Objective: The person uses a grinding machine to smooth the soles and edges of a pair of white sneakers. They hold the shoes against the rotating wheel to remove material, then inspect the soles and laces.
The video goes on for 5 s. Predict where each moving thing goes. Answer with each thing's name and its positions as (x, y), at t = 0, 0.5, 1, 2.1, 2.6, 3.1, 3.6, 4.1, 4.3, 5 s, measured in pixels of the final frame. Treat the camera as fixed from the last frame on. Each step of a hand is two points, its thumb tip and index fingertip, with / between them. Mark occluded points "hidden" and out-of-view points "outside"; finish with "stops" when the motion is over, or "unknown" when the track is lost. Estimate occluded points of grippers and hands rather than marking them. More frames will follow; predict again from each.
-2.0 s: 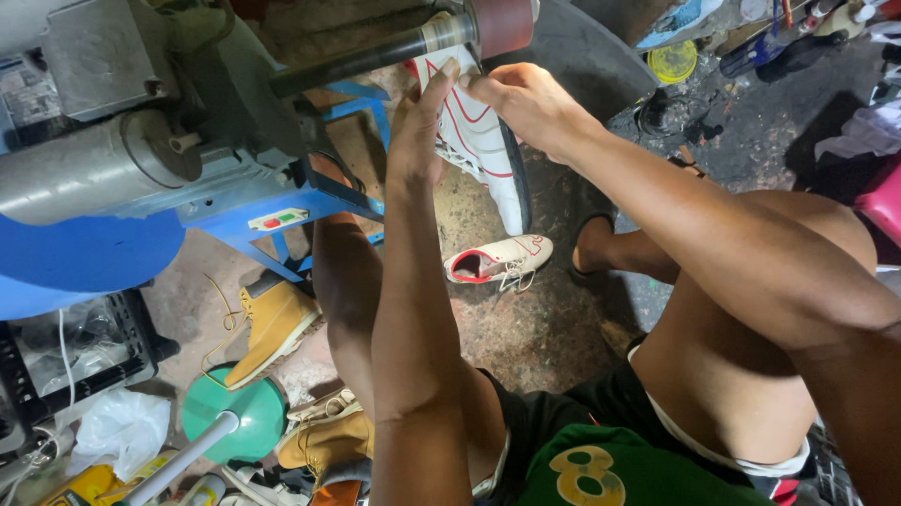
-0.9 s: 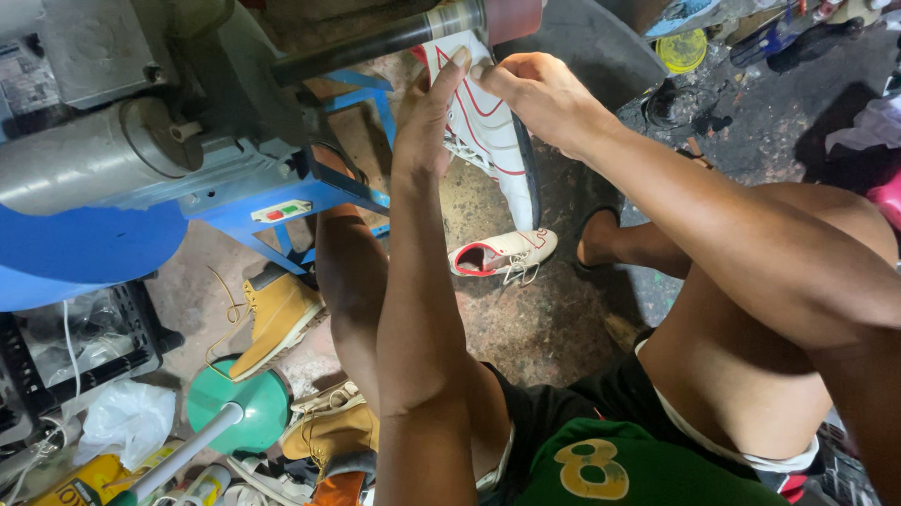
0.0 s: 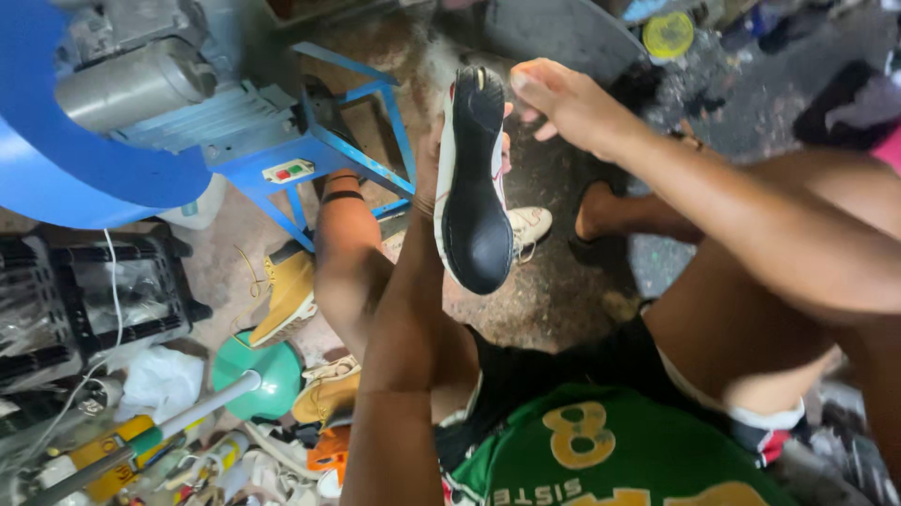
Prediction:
white sneaker with red trim and black sole: (473, 180) (512, 261) (608, 147) (638, 135) (610, 169) (606, 179) (597, 185) (596, 210) (592, 217) (596, 223)
white sneaker with red trim and black sole: (522, 229) (522, 229) (522, 229) (486, 201) (485, 147) (492, 181) (461, 211) (501, 243) (513, 248) (539, 245)
left hand: (449, 109)/(499, 110) (485, 201)/(513, 209) (273, 161)/(294, 141) (476, 201)/(478, 196) (425, 187)/(457, 172) (441, 186)/(461, 175) (450, 183)/(444, 141) (465, 149)/(492, 140) (483, 154)/(511, 145) (528, 158)/(554, 155)
right hand: (510, 89)/(505, 83) (541, 230)/(516, 170) (597, 168)/(607, 86) (726, 21)/(691, 44) (657, 56)/(638, 87) (595, 98)/(588, 117) (594, 95)/(589, 118) (571, 127)/(567, 147) (563, 138)/(562, 156) (560, 149)/(557, 164)

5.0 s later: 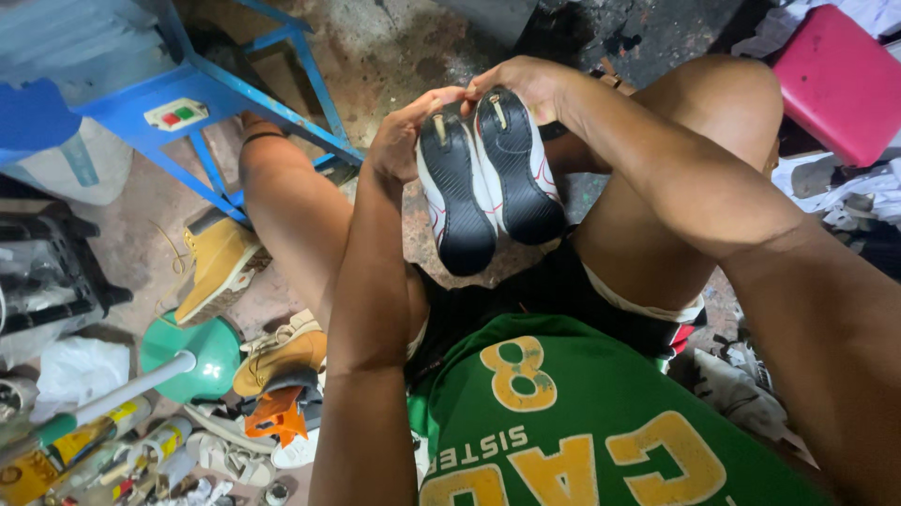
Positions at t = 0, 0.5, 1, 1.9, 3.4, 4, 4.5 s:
white sneaker with red trim and black sole: (517, 164) (518, 162) (518, 158) (490, 121) (486, 118) (474, 101) (479, 103)
white sneaker with red trim and black sole: (455, 188) (465, 185) (464, 180) (472, 131) (416, 166) (316, 100) (298, 109)
left hand: (435, 97)/(463, 92) (443, 95)/(457, 97) (447, 97)/(459, 99) (427, 88)/(447, 100) (391, 87)/(439, 74) (350, 141)/(405, 74) (340, 133)/(409, 53)
right hand: (471, 88)/(469, 104) (474, 87)/(470, 105) (471, 92)/(468, 104) (457, 64)/(442, 70) (501, 62)/(464, 67) (566, 139)/(467, 43) (575, 123)/(479, 22)

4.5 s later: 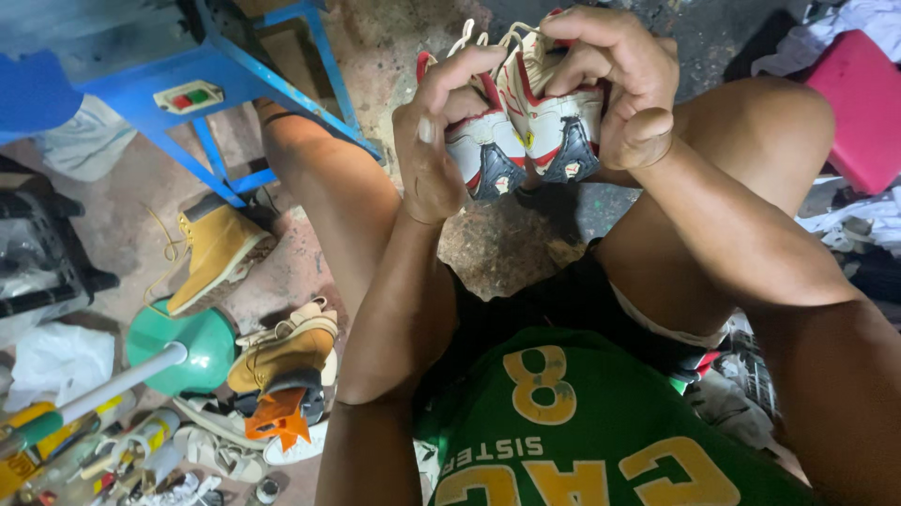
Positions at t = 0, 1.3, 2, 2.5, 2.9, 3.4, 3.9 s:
white sneaker with red trim and black sole: (555, 110) (573, 109) (567, 115) stops
white sneaker with red trim and black sole: (476, 126) (498, 125) (490, 127) (490, 127) (497, 129) stops
left hand: (415, 135)/(483, 51) (446, 116)/(500, 60) (442, 122)/(501, 57) (447, 114)/(504, 57) stops
right hand: (672, 141)/(558, 22) (668, 136)/(551, 38) stops

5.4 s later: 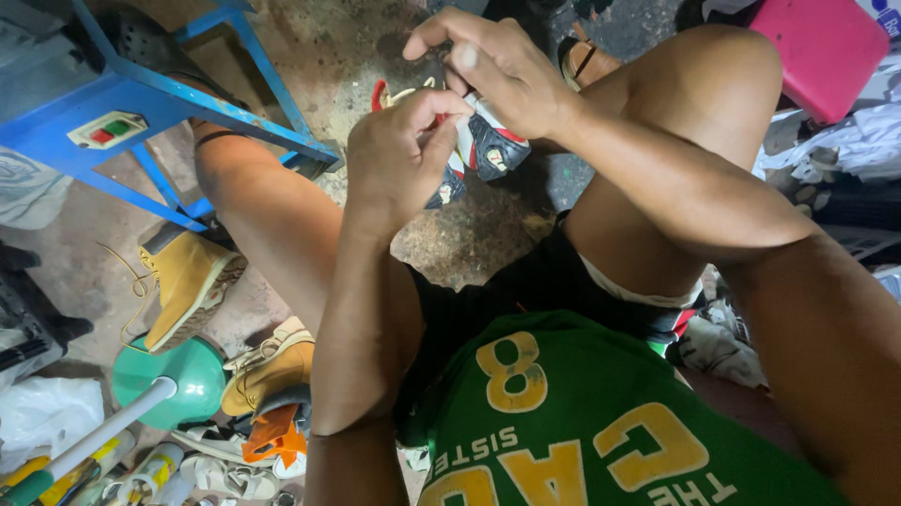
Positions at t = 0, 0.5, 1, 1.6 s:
white sneaker with red trim and black sole: (493, 129) (486, 116) (483, 134) (427, 103)
white sneaker with red trim and black sole: (434, 162) (418, 150) (447, 211) (427, 187)
left hand: (458, 120)/(461, 108) (385, 95)/(392, 108) (480, 163)/(475, 128) (406, 114)/(413, 101)
right hand: (459, 52)/(420, 51) (456, 1)/(434, 38) outside/(435, 41) (451, 120)/(426, 51)

